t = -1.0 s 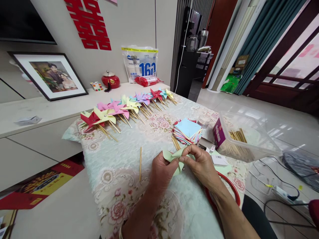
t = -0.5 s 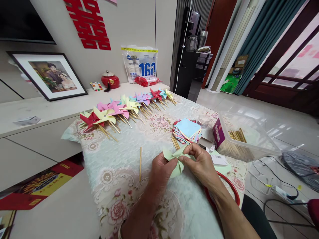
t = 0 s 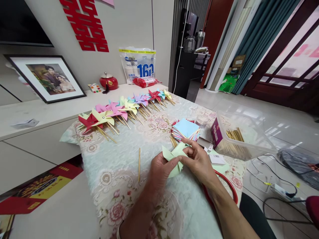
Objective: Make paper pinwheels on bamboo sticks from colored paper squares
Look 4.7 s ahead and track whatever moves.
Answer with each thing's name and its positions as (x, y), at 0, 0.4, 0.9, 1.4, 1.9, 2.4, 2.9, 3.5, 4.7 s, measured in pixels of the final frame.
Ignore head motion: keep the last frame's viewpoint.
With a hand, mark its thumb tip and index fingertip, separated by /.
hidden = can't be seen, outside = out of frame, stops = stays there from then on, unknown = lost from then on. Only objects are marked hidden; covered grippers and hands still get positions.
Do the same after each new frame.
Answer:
light green paper pinwheel: (176, 158) (175, 157) (176, 159) (184, 155) (185, 155) (190, 161) (198, 163) stops
bamboo stick: (139, 165) (139, 165) (139, 165) (139, 165) (141, 152) (185, 147) (191, 148) (200, 152) (200, 153)
left hand: (181, 157)/(178, 152) (178, 156)/(176, 150) (179, 160)/(179, 154) (162, 156)/(161, 153) (139, 154)/(142, 153) (184, 146)/(180, 143) (191, 150)/(191, 148) (196, 157)/(196, 153) (194, 160)/(196, 154)
right hand: (178, 156)/(181, 141) (184, 149)/(180, 142) (177, 159)/(181, 164) (185, 153)/(185, 155) (188, 153)/(184, 152) (194, 160)/(192, 162) (205, 161)/(200, 166) (208, 158)/(201, 159) (210, 157)/(201, 162)

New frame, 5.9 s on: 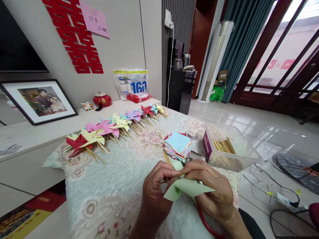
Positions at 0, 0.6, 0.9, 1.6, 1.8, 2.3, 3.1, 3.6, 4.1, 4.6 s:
light green paper pinwheel: (183, 186) (183, 185) (183, 186) (183, 186) (183, 186) (180, 173) (176, 169) stops
bamboo stick: (179, 175) (180, 175) (181, 175) hidden hidden hidden (170, 193) stops
left hand: (178, 180)/(182, 176) (179, 179)/(183, 177) (178, 178)/(183, 178) (181, 180)/(185, 182) (181, 180)/(185, 182) (181, 178)/(179, 179) (177, 184)/(176, 178) stops
right hand: (194, 179)/(185, 183) (194, 178)/(184, 182) (194, 180)/(186, 182) (193, 180)/(190, 186) (194, 180)/(190, 186) (186, 167)/(184, 160) (189, 164)/(179, 161) (187, 163)/(179, 159) (187, 163)/(180, 161) (186, 163)/(179, 163)

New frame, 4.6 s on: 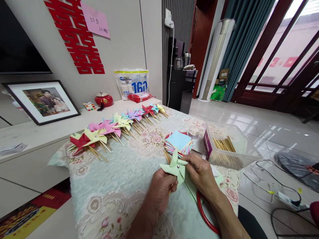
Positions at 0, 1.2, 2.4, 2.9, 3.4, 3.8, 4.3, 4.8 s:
light green paper pinwheel: (176, 167) (173, 161) (173, 162) (172, 160) (178, 158) (180, 160) (180, 159) (172, 162)
bamboo stick: (170, 191) (170, 189) (173, 188) (174, 179) hidden hidden hidden hidden
left hand: (179, 180)/(177, 174) (178, 173)/(174, 166) (181, 175)/(177, 168) (178, 171)/(174, 165) (173, 170)/(175, 166) (170, 171)/(177, 166) (170, 172)/(177, 168) (175, 173)/(174, 169)
right hand: (187, 161)/(180, 161) (182, 161)/(180, 161) (179, 167)/(176, 151) (182, 164)/(179, 157) (181, 169)/(172, 167) (178, 171)/(174, 173) (177, 171)/(176, 174) (178, 169)/(175, 164)

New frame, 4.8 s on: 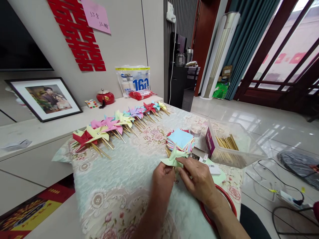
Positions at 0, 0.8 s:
right hand: (181, 167)/(177, 162) (187, 160)/(185, 157)

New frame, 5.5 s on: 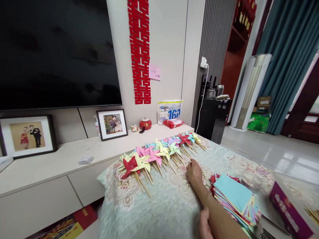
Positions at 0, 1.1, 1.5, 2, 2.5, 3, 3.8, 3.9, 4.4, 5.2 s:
bamboo stick: hidden hidden hidden hidden hidden hidden (226, 234) (226, 232) (236, 218) (244, 223)
right hand: (188, 163)/(189, 160) (189, 178)/(190, 178) (252, 191)/(242, 182) (249, 194)/(239, 187) (251, 196)/(239, 189) (248, 197)/(238, 189) (246, 196)/(238, 190) (245, 195)/(237, 191) (241, 211)/(238, 213) (243, 200)/(250, 209)

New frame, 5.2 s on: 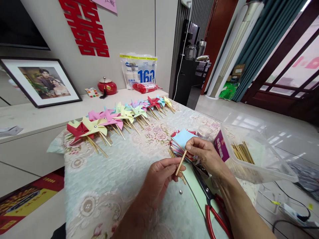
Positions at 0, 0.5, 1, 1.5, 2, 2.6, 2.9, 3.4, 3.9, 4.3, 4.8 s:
bamboo stick: (181, 163) (181, 160) (170, 161) (170, 172) (169, 172) (168, 173) (167, 173) (159, 180) stops
bamboo stick: hidden hidden hidden hidden (172, 158) (169, 159) (170, 160) (168, 166) (162, 161) stops
left hand: (180, 165)/(183, 161) (183, 168)/(182, 165) (175, 167)/(171, 165) (171, 171)/(167, 159) (168, 171)/(168, 160) (165, 168)/(166, 160) (165, 166)/(165, 160) (169, 156)/(169, 155) (165, 153)/(162, 151) (162, 154)/(164, 147) (161, 153)/(164, 150)
right hand: (185, 146)/(190, 152) (185, 145)/(190, 151) (182, 150)/(182, 154) (181, 164)/(181, 172) (177, 164)/(177, 167) (176, 167)/(177, 166) (176, 168)/(176, 168) (174, 170)/(176, 173) (168, 177)/(174, 178) (168, 180)/(173, 180) (167, 182)/(173, 185)

